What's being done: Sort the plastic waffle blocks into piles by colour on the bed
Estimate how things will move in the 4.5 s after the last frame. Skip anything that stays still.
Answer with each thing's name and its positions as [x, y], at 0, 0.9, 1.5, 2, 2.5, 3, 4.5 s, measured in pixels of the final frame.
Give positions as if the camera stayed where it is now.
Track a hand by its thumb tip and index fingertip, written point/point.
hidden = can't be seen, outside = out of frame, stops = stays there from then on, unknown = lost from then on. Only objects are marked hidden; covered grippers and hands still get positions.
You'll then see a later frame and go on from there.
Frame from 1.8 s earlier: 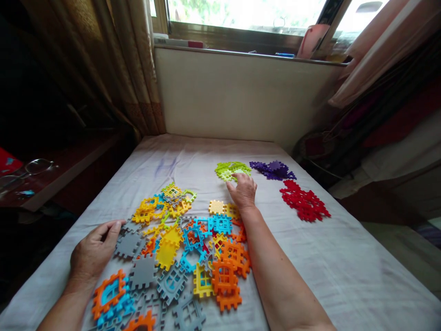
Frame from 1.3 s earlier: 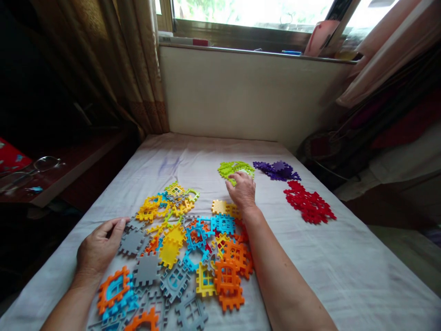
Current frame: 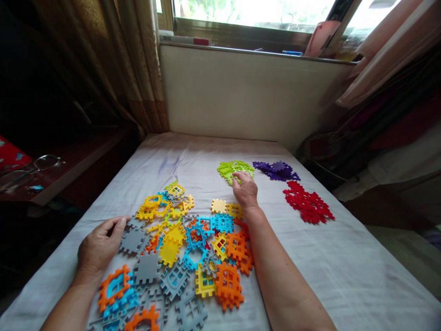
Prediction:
lime green waffle block: [172, 221] [175, 216] [174, 216] [194, 193] [224, 169] hidden hidden
right hand: [234, 179]/[229, 176] [184, 210]/[185, 213] [178, 218]/[179, 214] [198, 191]/[199, 191] [220, 172]/[219, 166] [177, 211]/[175, 208] [242, 213]/[241, 202]

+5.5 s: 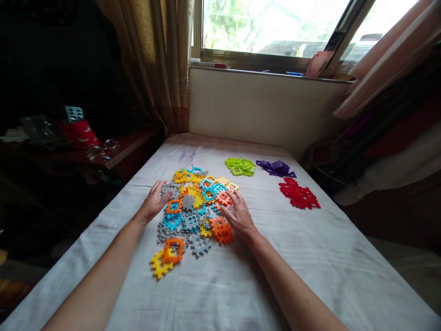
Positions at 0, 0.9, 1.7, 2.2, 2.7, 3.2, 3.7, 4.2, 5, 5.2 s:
orange window waffle block: [220, 227] [220, 227] [230, 197] [257, 200] stops
orange window waffle block: hidden hidden [220, 221] [220, 221] [221, 221] [224, 220] [221, 217] [221, 220] [264, 199] [265, 201]
orange arch waffle block: [174, 250] [184, 209] stops
pile of mixed-colour waffle blocks: [195, 210] [197, 196] stops
left hand: [168, 195]/[166, 184] [187, 204]/[186, 192] unknown
right hand: [220, 209]/[224, 193] [230, 202]/[227, 196] [230, 209]/[231, 198] [256, 204]/[259, 198] [221, 230]/[224, 217] [226, 227]/[227, 217] [224, 222]/[226, 214] [222, 229]/[221, 214] [261, 202]/[270, 198] [264, 203]/[272, 200]

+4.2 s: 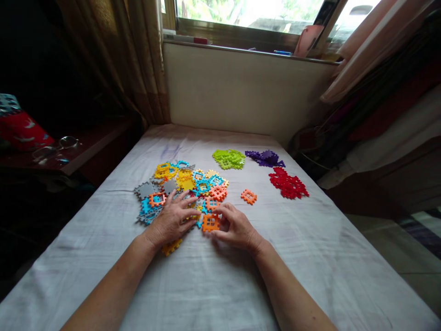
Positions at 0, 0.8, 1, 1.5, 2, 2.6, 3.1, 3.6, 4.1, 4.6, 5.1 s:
orange window waffle block: [211, 222] [254, 193] [256, 196] [253, 196] [259, 196] hidden hidden hidden hidden hidden hidden
orange waffle block: [218, 193] [218, 193] [218, 193] [218, 193] [218, 193] [252, 190] [256, 192] [256, 192] hidden hidden hidden
orange window waffle block: hidden [213, 204] [213, 204] [213, 204] [213, 204] [213, 204] [213, 204] [214, 205] [230, 194] [257, 195] [258, 195]
left hand: [194, 222]/[200, 217] [130, 187]/[129, 181] stops
right hand: [213, 232]/[211, 216] [252, 197]/[260, 192] [256, 198]/[263, 194] [250, 200]/[250, 192] [215, 200]/[217, 190] [252, 192]/[255, 187] [222, 202]/[222, 195] [215, 213]/[212, 203] [229, 201]/[229, 191] [251, 199]/[255, 191] [224, 201]/[221, 192]

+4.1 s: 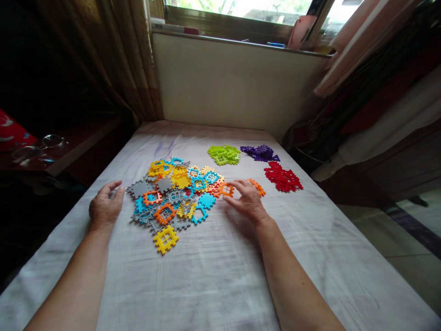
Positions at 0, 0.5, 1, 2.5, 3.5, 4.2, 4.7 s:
orange window waffle block: [226, 189] [253, 189] [253, 189] hidden hidden hidden hidden
orange waffle block: [215, 190] [215, 190] [216, 190] [253, 189] hidden hidden hidden
orange waffle block: hidden hidden hidden [215, 192] [252, 188] [253, 190] hidden
orange arch waffle block: [165, 214] [165, 214] [165, 214] [165, 214] [165, 214] [163, 214] [251, 192]
left hand: [122, 188]/[120, 183] [122, 188]/[119, 183] [123, 188]/[120, 183] [123, 188]/[122, 183] [123, 189]/[123, 184] [125, 189]/[127, 186] [135, 190]/[134, 187]
right hand: [225, 196]/[225, 186] [247, 194]/[251, 186] [220, 197]/[217, 188] [217, 199]/[215, 195] [248, 186]/[249, 187] [159, 224]/[171, 217] [246, 199]/[251, 195]

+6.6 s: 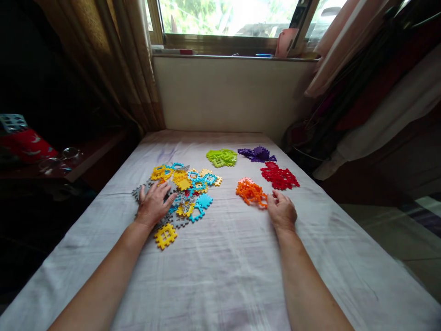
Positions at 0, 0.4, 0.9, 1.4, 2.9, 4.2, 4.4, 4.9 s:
orange waffle block: hidden hidden [156, 188] [158, 174] [258, 200] hidden hidden hidden
left hand: [174, 194]/[172, 188] [157, 191]/[158, 185] [156, 192]/[160, 189] [149, 175]/[149, 173] [188, 200]/[184, 190] [188, 188]/[184, 181] [188, 189]/[186, 183] [183, 185]/[179, 185]

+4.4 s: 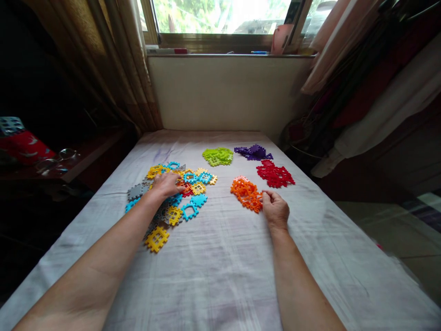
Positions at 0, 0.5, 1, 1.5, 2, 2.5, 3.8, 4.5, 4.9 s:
orange waffle block: [180, 184] [180, 186] [189, 178] [243, 196] hidden hidden hidden hidden hidden
pile of mixed-colour waffle blocks: [170, 200] [170, 200] [170, 200] [170, 200] [170, 200] [170, 200] [167, 206] stops
pile of orange waffle blocks: [246, 193] [246, 193] [246, 193] [245, 193] [239, 183] [237, 171] [239, 176] stops
left hand: [184, 188]/[181, 182] [179, 184]/[175, 184] [188, 177]/[188, 175] [238, 194]/[238, 186] [175, 197]/[176, 190] [130, 189]/[130, 185] [161, 214]/[162, 190] [152, 220]/[155, 209] [145, 213]/[148, 204]
right hand: [264, 192]/[262, 192] [264, 193]/[261, 193] [267, 192]/[264, 190] [253, 191]/[255, 185] [229, 190]/[236, 177] [228, 174]/[238, 163] [203, 198]/[201, 192] [197, 214]/[195, 214] [202, 219]/[199, 216]

